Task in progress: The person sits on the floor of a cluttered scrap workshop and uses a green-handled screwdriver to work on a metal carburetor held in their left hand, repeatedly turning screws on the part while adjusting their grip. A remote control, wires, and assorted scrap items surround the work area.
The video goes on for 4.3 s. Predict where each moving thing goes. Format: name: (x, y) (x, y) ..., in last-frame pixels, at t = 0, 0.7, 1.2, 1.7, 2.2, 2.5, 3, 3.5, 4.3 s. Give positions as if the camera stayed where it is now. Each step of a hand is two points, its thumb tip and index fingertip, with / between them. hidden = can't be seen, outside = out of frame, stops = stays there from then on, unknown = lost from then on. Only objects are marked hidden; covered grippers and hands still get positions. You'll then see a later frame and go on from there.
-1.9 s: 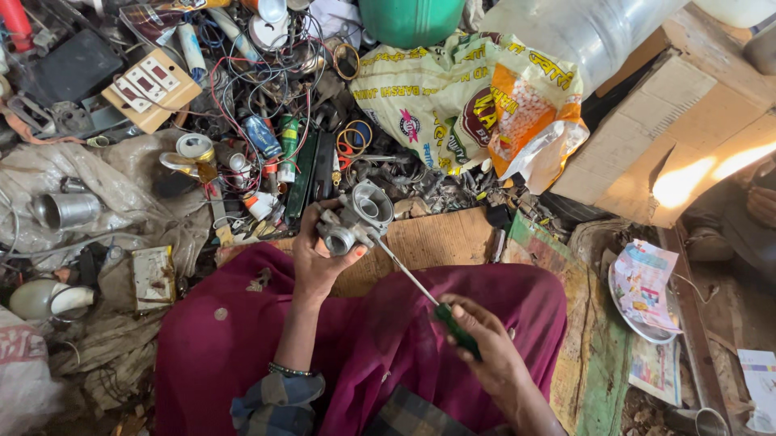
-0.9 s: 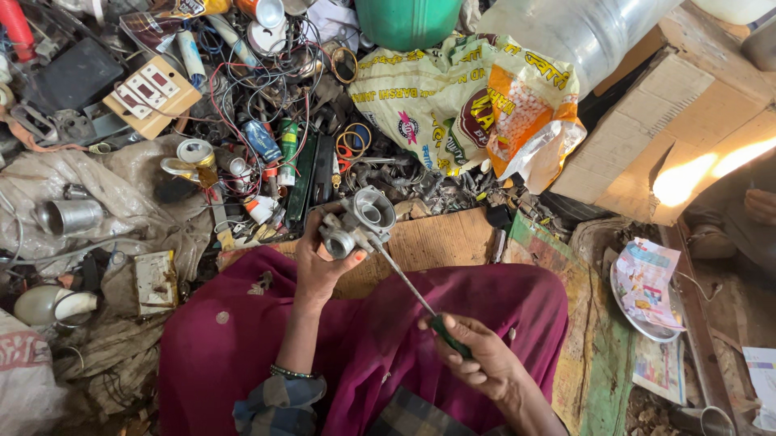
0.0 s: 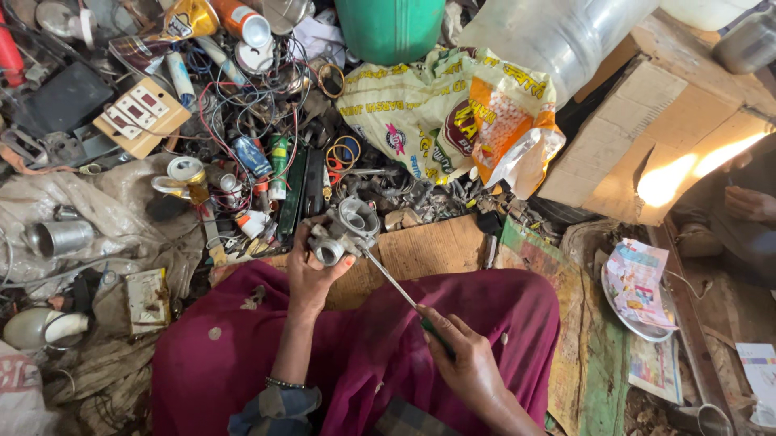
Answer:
green-handled screwdriver: (413, 304) (422, 308) (421, 306) (423, 304) (428, 302) (431, 304) (432, 303) (447, 285) (431, 297)
right hand: (429, 337)/(428, 305) (434, 330)/(437, 304) (442, 328)/(439, 309) (439, 331)/(442, 305) (441, 325)/(444, 304) (444, 330)/(453, 300) (443, 320)/(455, 313) (452, 310)/(462, 298) (445, 321)/(448, 300)

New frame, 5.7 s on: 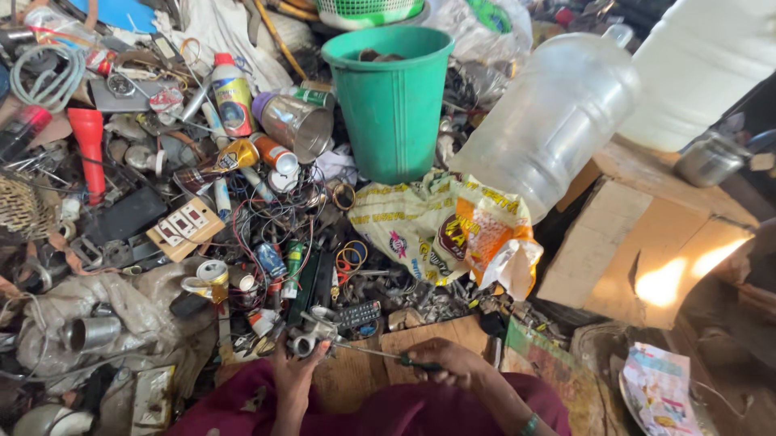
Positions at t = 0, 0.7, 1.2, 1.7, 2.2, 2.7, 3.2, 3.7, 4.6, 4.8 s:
metal carburetor: (313, 332) (323, 294) (326, 309) (332, 337) (324, 332) (325, 336) (327, 331) (325, 332) (329, 334) (331, 336)
green-handled screwdriver: (390, 356) (384, 328) (388, 342) (394, 366) (386, 361) (391, 364) (390, 359) (390, 359) (392, 359) (396, 360)
left hand: (326, 342)/(304, 324) (338, 304)/(308, 282) (340, 319)/(311, 299) (346, 341)/(318, 331) (333, 335)/(320, 329) (336, 338)/(316, 332) (338, 335)/(319, 326) (334, 336)/(319, 328) (337, 338)/(321, 330) (340, 340)/(325, 328)
right hand: (414, 360)/(405, 367) (403, 329)/(397, 335) (405, 342)/(399, 350) (409, 365)/(405, 373) (400, 378)/(398, 364) (404, 368)/(398, 358) (408, 376)/(400, 360) (401, 375)/(413, 364) (402, 371)/(419, 371) (405, 374)/(423, 369)

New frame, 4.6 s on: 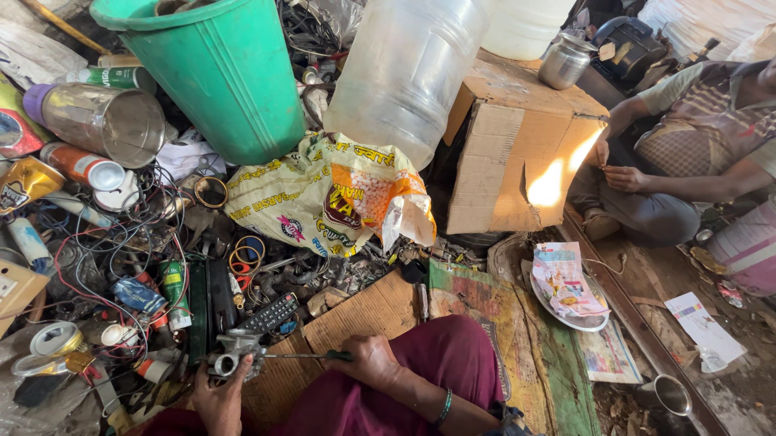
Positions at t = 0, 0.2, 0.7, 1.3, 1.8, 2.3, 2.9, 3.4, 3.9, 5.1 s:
green-handled screwdriver: (315, 356) (318, 357) (314, 355) (314, 360) (316, 360) (315, 354) (306, 354) (362, 322) (339, 341) (329, 348)
left hand: (247, 356)/(227, 354) (251, 358)/(231, 351) (252, 353)/(228, 347) (247, 358)/(226, 354) (260, 359)/(230, 350) (236, 355)/(217, 350) (222, 351)/(217, 349) (190, 363)/(211, 349) (225, 359)/(228, 341) (245, 348)/(232, 340)
right hand: (328, 364)/(347, 356) (331, 367)/(349, 355) (329, 361)/(339, 355) (332, 362)/(339, 359) (334, 367)/(330, 355) (333, 365)/(330, 347) (324, 368)/(319, 348) (356, 313)/(352, 314) (344, 343)/(338, 337) (346, 353)/(341, 343)

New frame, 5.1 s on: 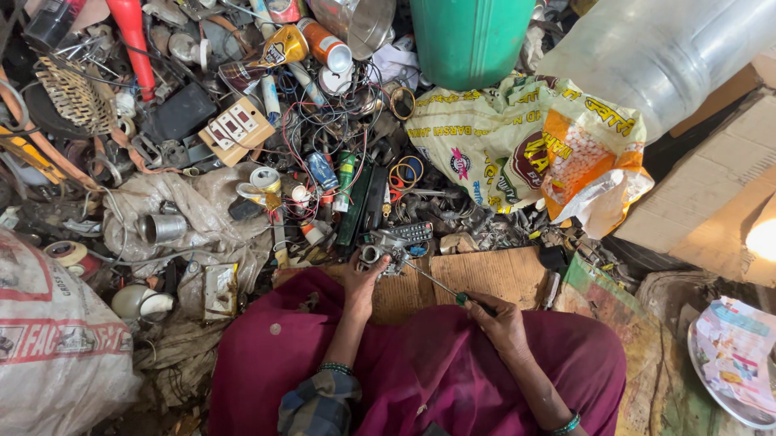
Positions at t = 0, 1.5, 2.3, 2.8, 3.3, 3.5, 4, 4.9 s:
green-handled screwdriver: (453, 293) (445, 304) (440, 289) (433, 285) (442, 287) (444, 294) (442, 285) (441, 285)
right hand: (469, 305)/(466, 294) (459, 318)/(456, 299) (452, 311)/(449, 292) (456, 291)/(444, 292) (457, 300)/(455, 283) (466, 290)/(448, 301) (453, 302)/(457, 284) (454, 304)/(452, 286)

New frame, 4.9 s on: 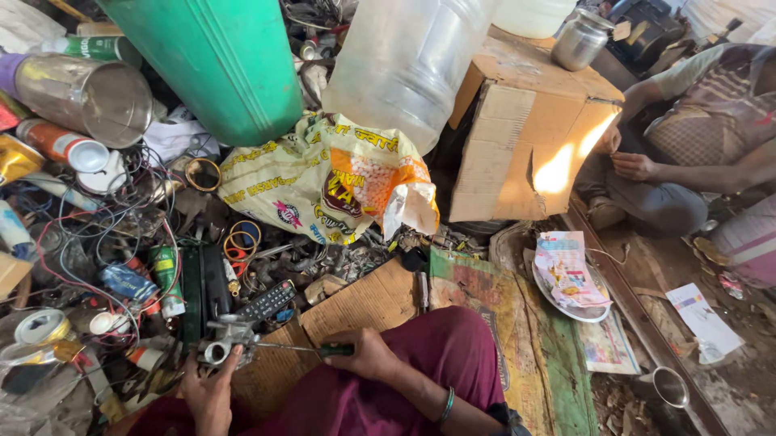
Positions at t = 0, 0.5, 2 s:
right hand: (329, 361)/(322, 343) (331, 362)/(325, 345) (327, 357)/(338, 352)

